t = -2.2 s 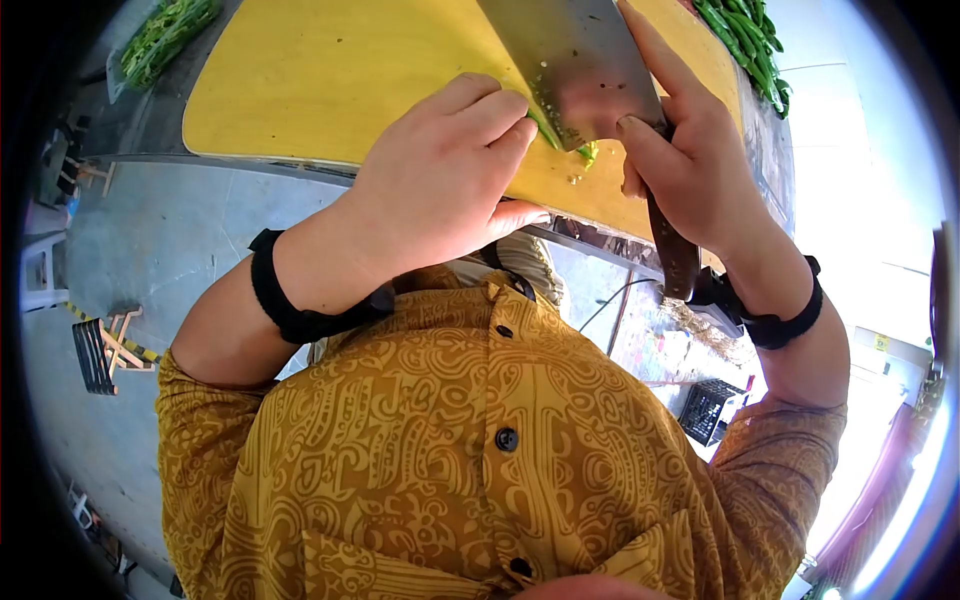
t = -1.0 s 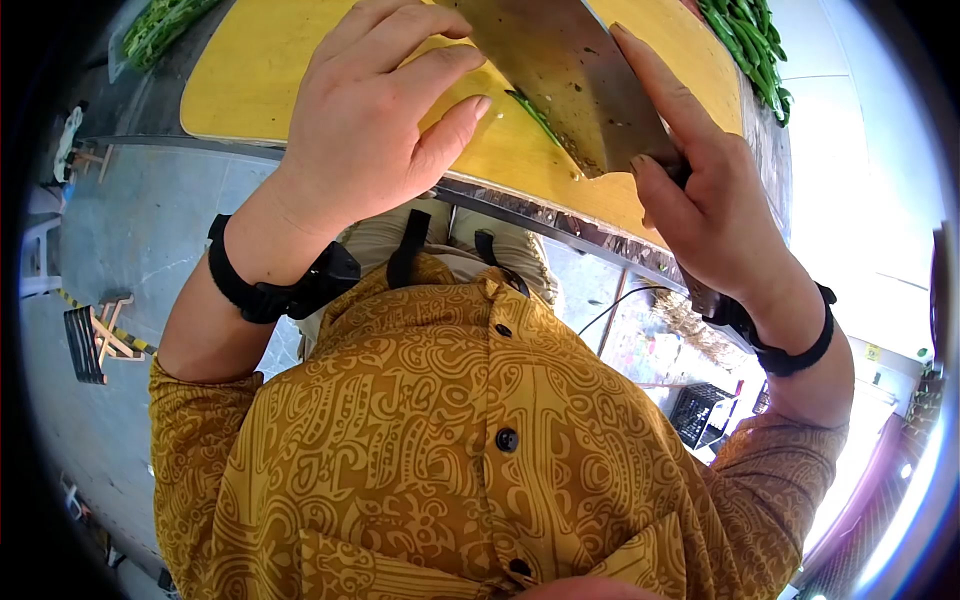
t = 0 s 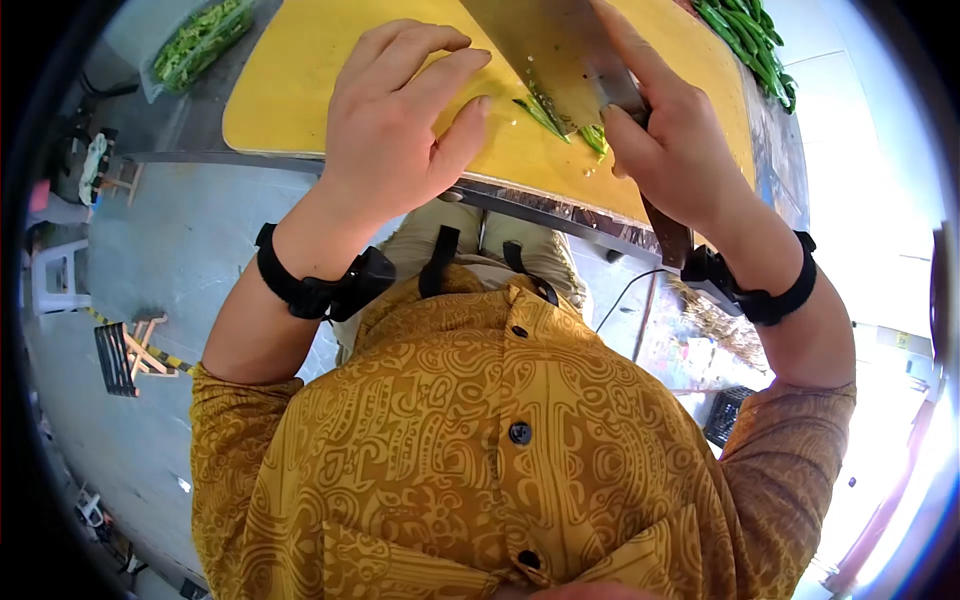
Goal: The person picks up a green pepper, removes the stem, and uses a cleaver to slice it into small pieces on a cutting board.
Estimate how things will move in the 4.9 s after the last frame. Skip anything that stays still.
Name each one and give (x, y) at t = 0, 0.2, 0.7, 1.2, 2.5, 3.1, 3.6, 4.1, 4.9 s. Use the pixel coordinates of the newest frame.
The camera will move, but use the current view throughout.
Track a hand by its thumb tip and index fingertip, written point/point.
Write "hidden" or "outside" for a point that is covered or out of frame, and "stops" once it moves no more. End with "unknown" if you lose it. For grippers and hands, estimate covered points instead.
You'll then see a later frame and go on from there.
steel cleaver with wooden handle: (570, 75) (578, 69) (655, 80) (715, 108) (692, 93) stops
left hand: (479, 98)/(477, 61) (477, 97)/(487, 59) (496, 117)/(512, 90) (494, 126)/(511, 98) (491, 120)/(502, 82) (479, 112)/(496, 72) (474, 108)/(495, 69) (462, 102)/(475, 61) (409, 75)/(411, 24)
right hand: (629, 114)/(606, 14) (642, 127)/(619, 26) (697, 127)/(706, 44) (732, 137)/(737, 98) (869, 151)/(851, 105) (881, 248)/(883, 191) (832, 268)/(879, 218) (818, 208)/(822, 177) (774, 91)/(772, 81)

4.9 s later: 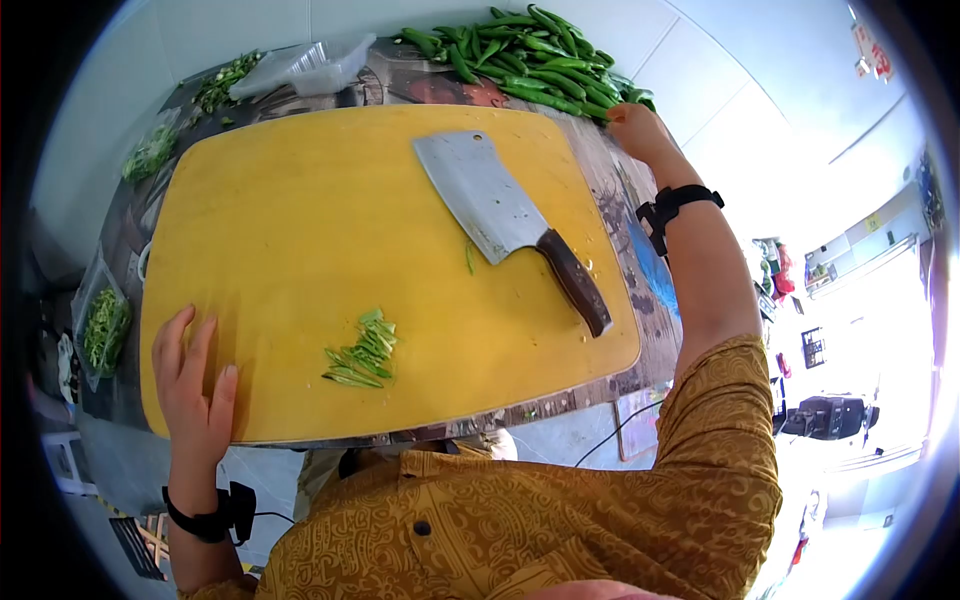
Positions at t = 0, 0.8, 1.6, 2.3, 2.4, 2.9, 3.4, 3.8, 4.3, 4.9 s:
long green pepper: hidden hidden (594, 73) (749, 155) (753, 186) (291, 412) (330, 404) (514, 390) (512, 422) (348, 446)
left hand: (221, 371)/(203, 324) (220, 372)/(201, 329) (216, 371)/(197, 330) (220, 366)/(201, 333) (215, 368)/(196, 333) (296, 406)/(350, 415) (280, 437)/(323, 435) unknown
right hand: (611, 127)/(608, 114) (577, 116)/(564, 89) (606, 103)/(598, 99) (722, 199)/(701, 173) (723, 240)/(700, 211) (335, 482)/(316, 462) (342, 481)/(331, 460) (423, 457)/(404, 436) (442, 480)/(430, 465) (389, 490)/(385, 464)

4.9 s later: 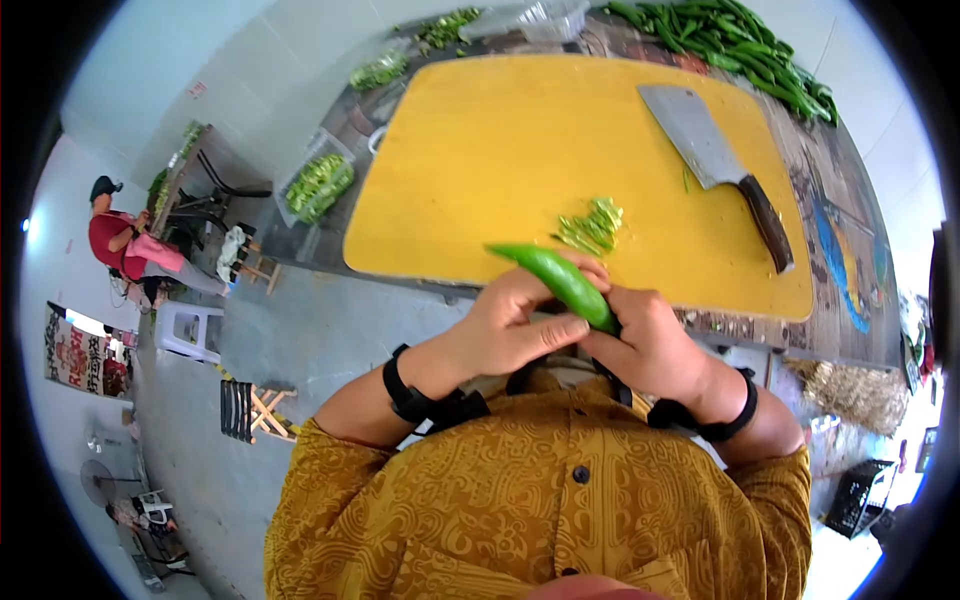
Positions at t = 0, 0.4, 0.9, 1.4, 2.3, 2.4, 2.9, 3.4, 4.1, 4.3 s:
steel cleaver with wooden handle: (708, 154) (708, 154) (712, 151) (724, 164) (701, 172) (727, 159) (752, 145) (754, 167) (767, 221) (758, 156)
long green pepper: (564, 279) (477, 250) (379, 203) (406, 186) (398, 187) (399, 186) (402, 184) (397, 189) (391, 195) (389, 193)
left hand: (582, 332)/(601, 297) (482, 292)/(512, 267) (368, 220)/(387, 181) (392, 187)/(408, 164) (385, 189)/(396, 163) (386, 189)/(397, 162) (393, 192)/(403, 164) (387, 197)/(392, 170) (378, 198)/(383, 173) (377, 197)/(380, 172)
right hand: (582, 340)/(586, 314) (622, 284)/(625, 237) (756, 208)/(760, 170) (763, 215)/(759, 193) (753, 228)/(747, 186) (773, 211)/(770, 174) (797, 202)/(798, 163) (808, 210)/(800, 169) (837, 253)/(823, 207) (818, 195)/(807, 156)

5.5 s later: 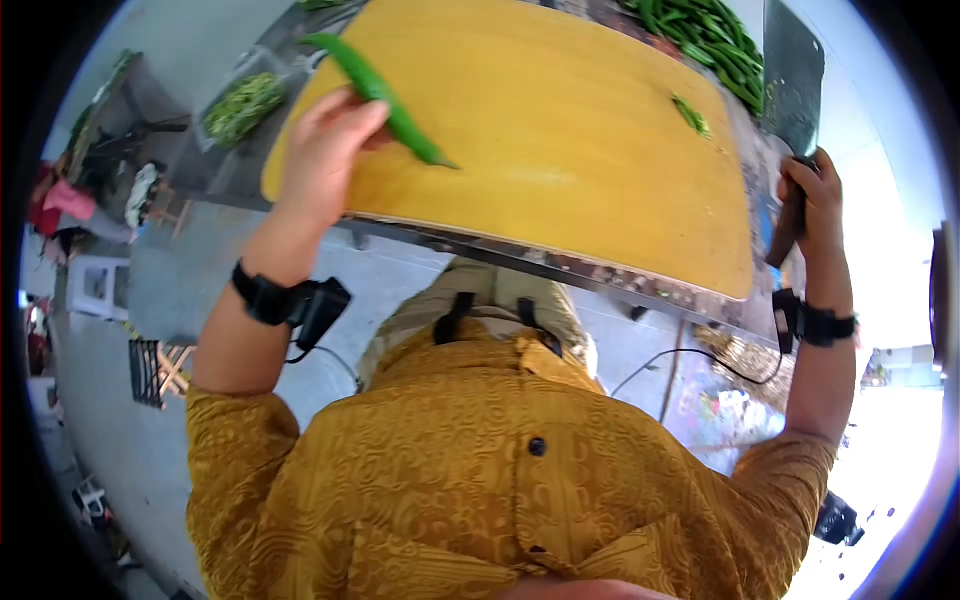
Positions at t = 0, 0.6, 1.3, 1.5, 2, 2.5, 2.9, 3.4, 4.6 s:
steel cleaver with wooden handle: (792, 105) (723, 198) (716, 209) stops
long green pepper: (379, 99) (480, 117) (509, 103) (535, 125) (511, 156) (499, 146) (489, 151) (459, 168) (534, 192)
left hand: (375, 105)/(389, 95) (457, 118)/(471, 64) (504, 121)/(517, 95) (528, 141)/(541, 111) (544, 178)/(541, 117) (532, 151)/(527, 117) (517, 158)/(527, 119) (479, 182)/(490, 110) (514, 184)/(558, 181)
right hand: (788, 160)/(787, 152) (703, 235)/(701, 218) (733, 181)/(739, 150) (656, 162)/(661, 105) (583, 153)/(596, 135) (562, 143)/(578, 150) (544, 134)/(557, 134) unknown

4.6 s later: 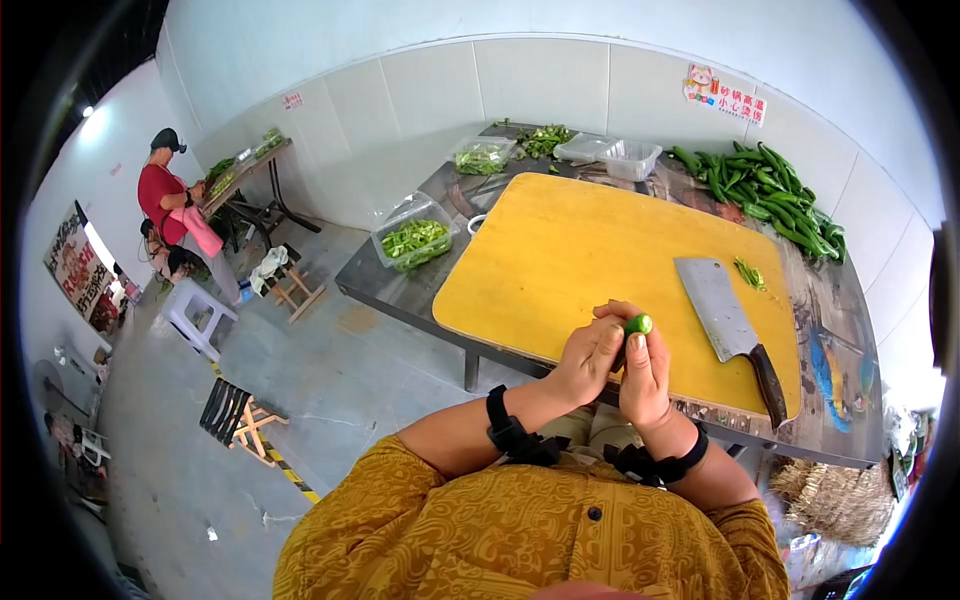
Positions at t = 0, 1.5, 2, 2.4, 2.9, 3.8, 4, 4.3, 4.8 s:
steel cleaver with wooden handle: (726, 324) (721, 324) (727, 331) (705, 351) (685, 364) (678, 361) (676, 359) (672, 348) (667, 340)
long green pepper: (627, 337) (588, 313) (591, 319) (596, 318) (598, 315) (595, 316) (593, 314) (592, 315) (607, 313)
left hand: (616, 331)/(642, 333) (593, 327)/(605, 295) (611, 334)/(620, 313) (617, 330)/(623, 312) (621, 323)/(622, 307) (620, 321)/(623, 311) stops
right hand: (637, 333)/(610, 310) (760, 381)/(765, 355) (761, 381)/(756, 361) (732, 414)/(733, 361) (713, 429)/(717, 376) (703, 425)/(702, 375) (701, 419)/(701, 372) (699, 407)/(699, 359) (694, 388)/(684, 366)

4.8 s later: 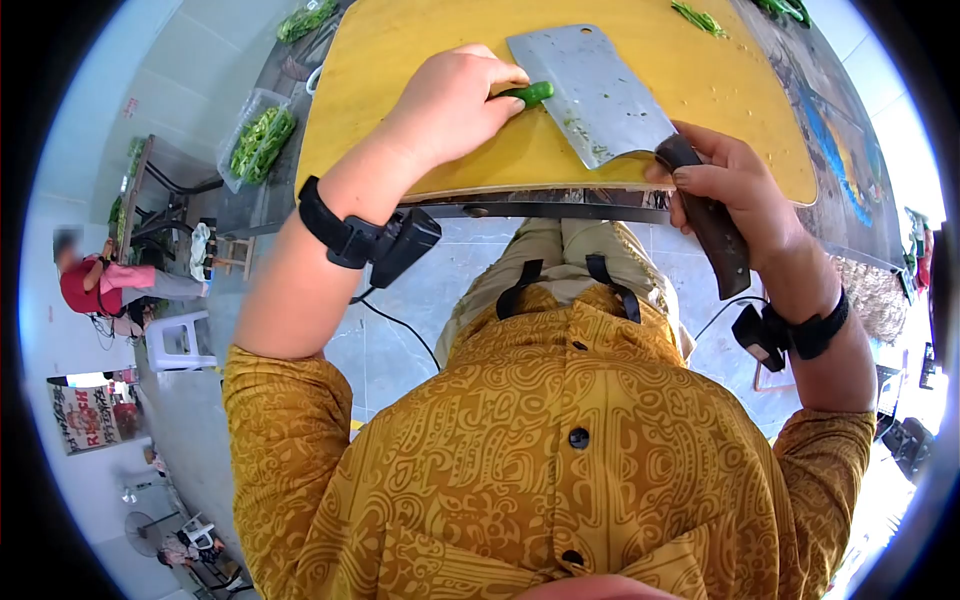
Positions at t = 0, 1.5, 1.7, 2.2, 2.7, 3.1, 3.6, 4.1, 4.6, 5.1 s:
steel cleaver with wooden handle: (607, 109) (610, 130) (602, 126) (601, 127) (598, 132) (581, 122) (575, 121) (593, 131) (568, 123) (569, 123)
long green pepper: (501, 99) (491, 112) (488, 111) (484, 107) (499, 105) (504, 112) (497, 98) (500, 97) (502, 99) (481, 79)
left hand: (514, 101)/(521, 81) (546, 98)/(540, 86) (543, 96)/(543, 86) (497, 99)/(498, 86) (506, 100)/(504, 90) (519, 102)/(522, 88) (489, 98)/(487, 82) (500, 93)/(491, 81) (487, 97)/(486, 76) (472, 93)/(463, 84)
right hand: (674, 174)/(646, 142) (647, 221)/(638, 148) (634, 208)/(627, 137) (645, 230)/(633, 150) (641, 237)/(632, 157) (607, 214)/(602, 138) (605, 220)/(602, 141) (623, 236)/(609, 149) (591, 211)/(586, 128) (604, 221)/(583, 142)

